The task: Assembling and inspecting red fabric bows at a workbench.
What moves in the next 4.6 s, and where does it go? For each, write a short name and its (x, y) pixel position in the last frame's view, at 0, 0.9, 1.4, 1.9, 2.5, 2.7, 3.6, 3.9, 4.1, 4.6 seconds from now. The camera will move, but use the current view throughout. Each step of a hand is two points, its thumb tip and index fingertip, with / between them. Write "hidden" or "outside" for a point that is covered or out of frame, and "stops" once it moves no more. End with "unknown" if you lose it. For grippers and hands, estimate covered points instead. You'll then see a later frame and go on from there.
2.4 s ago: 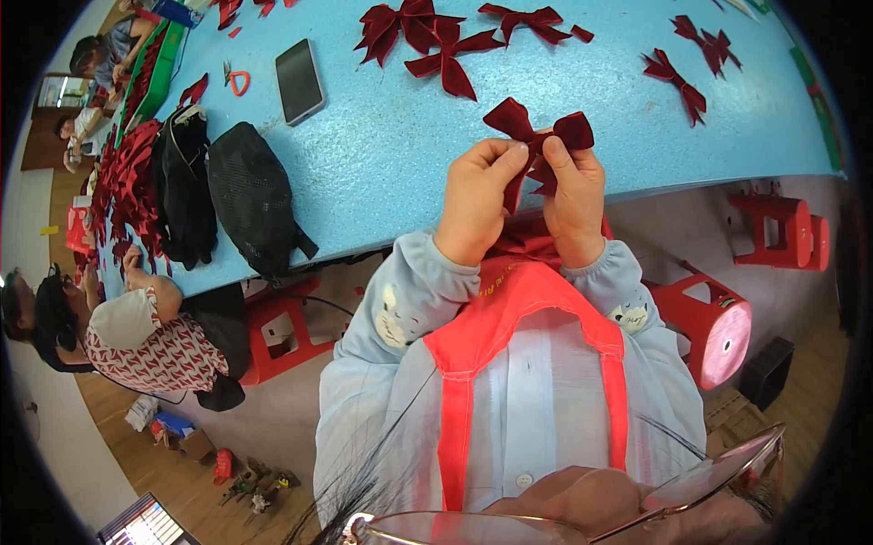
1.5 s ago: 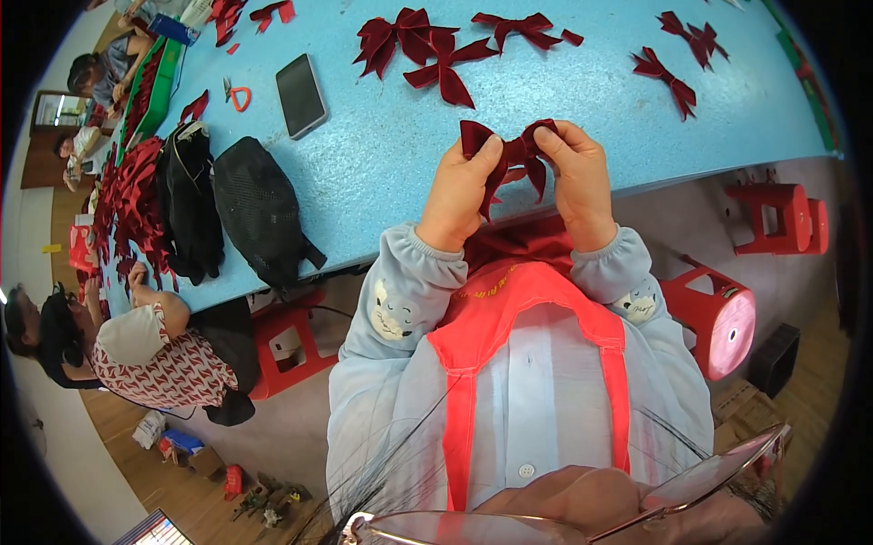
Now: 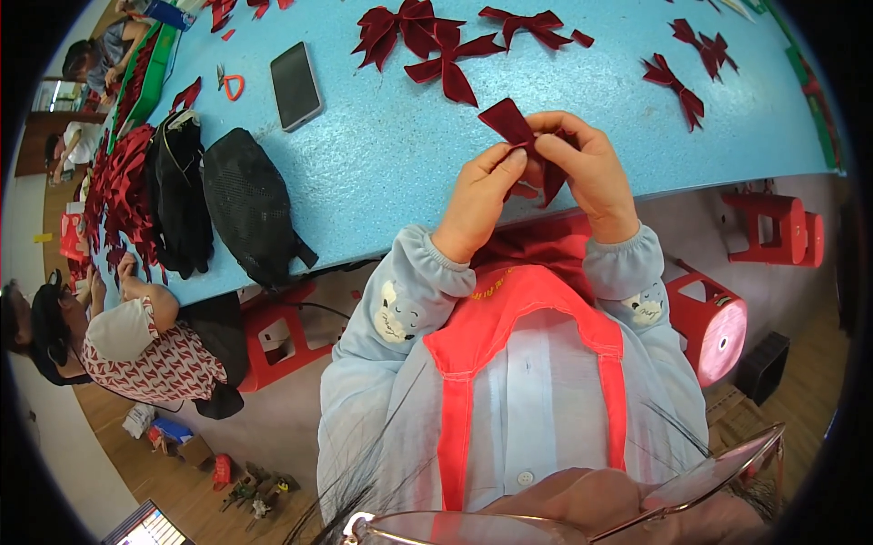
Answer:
dark red velvet bow: (531, 146) (527, 155) (526, 152) (526, 156) (530, 158) (519, 148) (506, 140) stops
left hand: (517, 148)/(534, 161) (520, 172)/(509, 163) (515, 164)/(510, 154) (517, 155)/(520, 167) (512, 147)/(525, 154) (498, 138)/(514, 147) (470, 126)/(490, 127) (484, 146)/(479, 130) (491, 155)/(490, 143) (497, 152)/(493, 140)
right hand: (543, 127)/(534, 123) (537, 164)/(531, 155) (532, 161)/(529, 152) (539, 152)/(530, 146) (557, 129)/(546, 136) (543, 138)/(533, 137) (526, 138)/(515, 123) (528, 133)/(519, 119) (526, 133)/(517, 119) (525, 139)/(516, 124)

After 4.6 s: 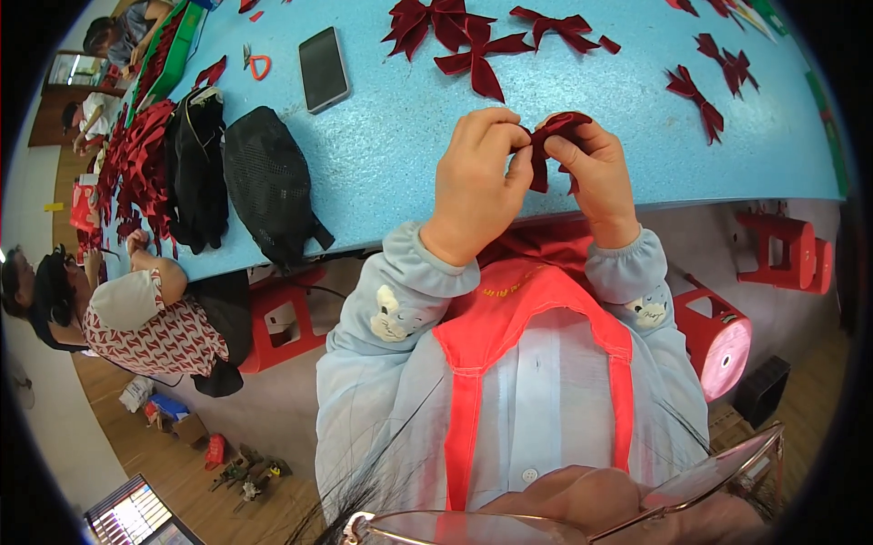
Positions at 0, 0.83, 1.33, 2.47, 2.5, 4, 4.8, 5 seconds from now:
dark red velvet bow: (539, 139) (537, 146) (539, 157) (537, 150) (534, 151) (541, 155) (525, 154) (528, 165)
left hand: (524, 147)/(522, 135) (522, 155)/(526, 154) (523, 166)/(530, 166) (531, 166)/(531, 165) (530, 161)/(529, 161) (529, 161)/(534, 153) (488, 137)/(502, 131) (508, 147)/(523, 127)
right hand: (552, 138)/(544, 122) (544, 146)/(534, 125) (537, 173)/(530, 136) (545, 159)/(539, 153) (544, 159)/(538, 151) (564, 136)/(556, 128) (555, 151)/(552, 136) (552, 146)/(547, 131)

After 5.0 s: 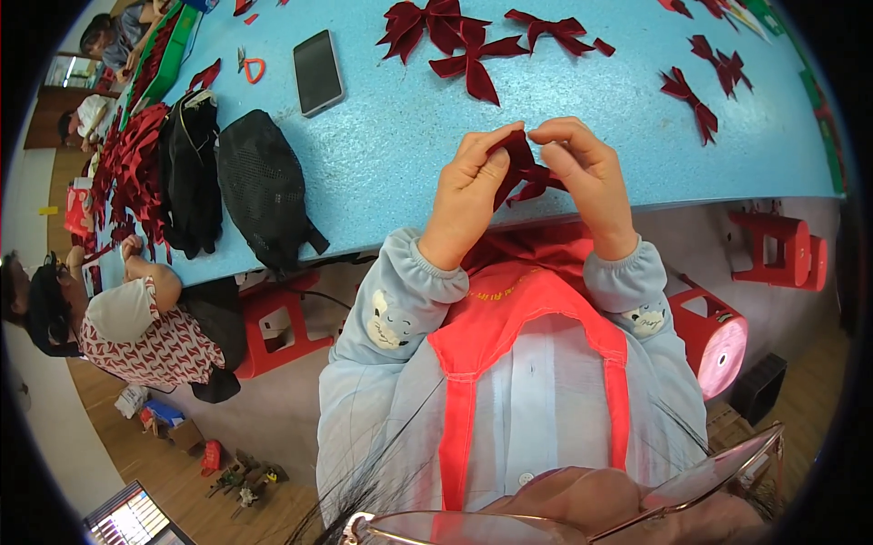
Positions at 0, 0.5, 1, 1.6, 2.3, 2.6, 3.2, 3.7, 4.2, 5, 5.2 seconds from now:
dark red velvet bow: (527, 169) (521, 163) (526, 169) (531, 167) (538, 167) (519, 159) (524, 156) (523, 169) (521, 178) (524, 207) (522, 210)
left hand: (507, 151)/(521, 131) (511, 159)/(526, 128) (514, 155)/(516, 137) (519, 158)/(520, 142) (531, 168)/(530, 166) (509, 152)/(511, 152) (522, 161)/(519, 142) (528, 173)/(526, 158) (533, 184)/(525, 171) (541, 215)/(538, 203) (536, 226)/(533, 206)
right hand: (551, 150)/(546, 135) (530, 174)/(539, 163) (545, 151)/(547, 143) (543, 145)/(541, 140) (541, 149)/(530, 140) (563, 134)/(553, 120) (553, 143)/(544, 132) (546, 174)/(542, 153) (552, 184)/(553, 177) (556, 223)/(572, 219) (567, 214)/(575, 218)

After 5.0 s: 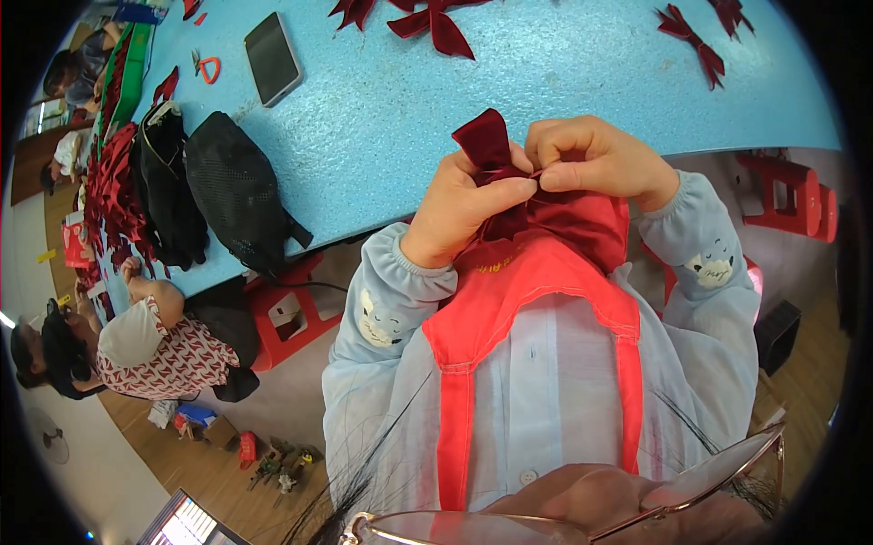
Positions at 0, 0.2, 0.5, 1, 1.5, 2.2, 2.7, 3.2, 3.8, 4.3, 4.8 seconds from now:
dark red velvet bow: (513, 174) (510, 180) (504, 153) (509, 155) (514, 162) (514, 132) (510, 96) (515, 93) (515, 89) (493, 110) (496, 107)
left hand: (533, 183)/(529, 169) (529, 196)/(523, 173) (522, 164)/(506, 140) (528, 166)/(512, 141) (531, 174)/(517, 152) (507, 141)/(498, 120) (501, 126)/(500, 115) (513, 136)/(513, 129) (501, 127)/(504, 121) (487, 117)/(492, 119) unknown
right hand: (553, 191)/(571, 183) (564, 182)/(574, 183) (542, 156)/(530, 152) (537, 144)/(526, 133) (543, 150)/(540, 148) (540, 113)/(527, 106) (541, 78)/(526, 75) (529, 83)/(515, 81) (530, 76)/(515, 74) (508, 100)/(487, 91) (540, 97)/(525, 81)

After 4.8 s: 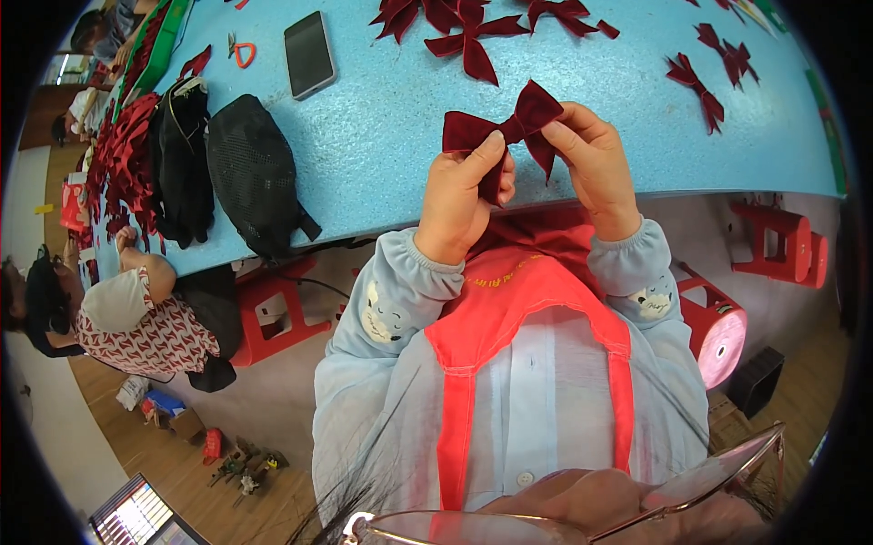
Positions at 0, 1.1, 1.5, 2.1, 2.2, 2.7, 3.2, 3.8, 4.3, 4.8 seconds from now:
dark red velvet bow: (511, 129) (539, 155) (540, 157) (540, 154) (536, 155) (539, 151) (552, 150) (555, 135) (548, 146) (539, 138)
right hand: (552, 124)/(540, 109) (566, 127)/(547, 119) (563, 139)/(550, 130) (563, 139)/(562, 136) (554, 142)/(555, 135) (563, 132)/(558, 137) (576, 118)/(559, 133) (591, 101)/(571, 118) (579, 111)/(562, 131) (575, 111)/(553, 126)

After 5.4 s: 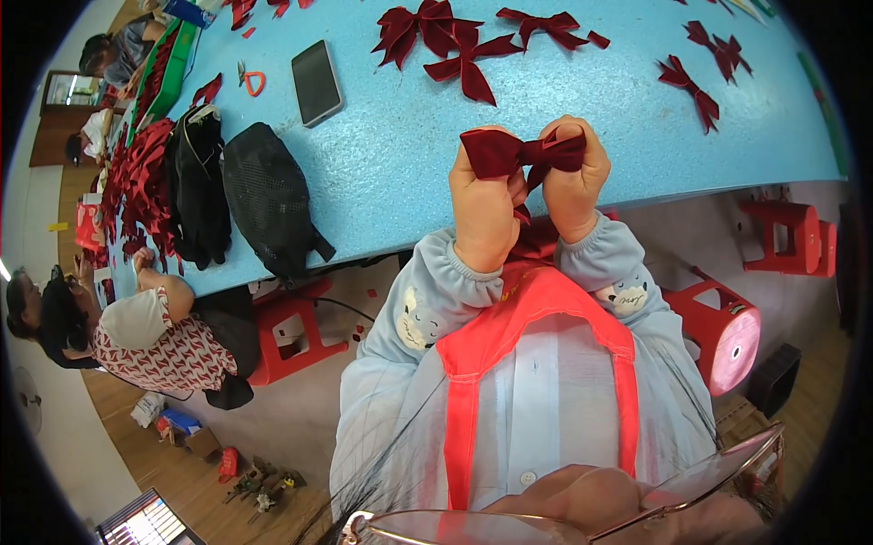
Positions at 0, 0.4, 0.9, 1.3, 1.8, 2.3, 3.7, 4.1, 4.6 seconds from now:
dark red velvet bow: (532, 153) (536, 154) (532, 153) (525, 140) (523, 148) (524, 155) (519, 168) (531, 174) (530, 184)
left hand: (506, 143)/(510, 146) (507, 137)/(515, 140) (471, 119)/(524, 148) (491, 120)/(518, 130) (497, 121)/(519, 131) (470, 107)/(519, 140) (467, 123)/(521, 156) (476, 125)/(529, 162) (484, 128)/(528, 172)
right hand: (570, 127)/(550, 144) (561, 128)/(553, 143) (564, 128)/(550, 142) (539, 105)/(531, 124) (541, 115)/(529, 134) (549, 118)/(542, 136) (539, 131)/(530, 137) (545, 136)/(547, 139) (548, 138)/(552, 142)

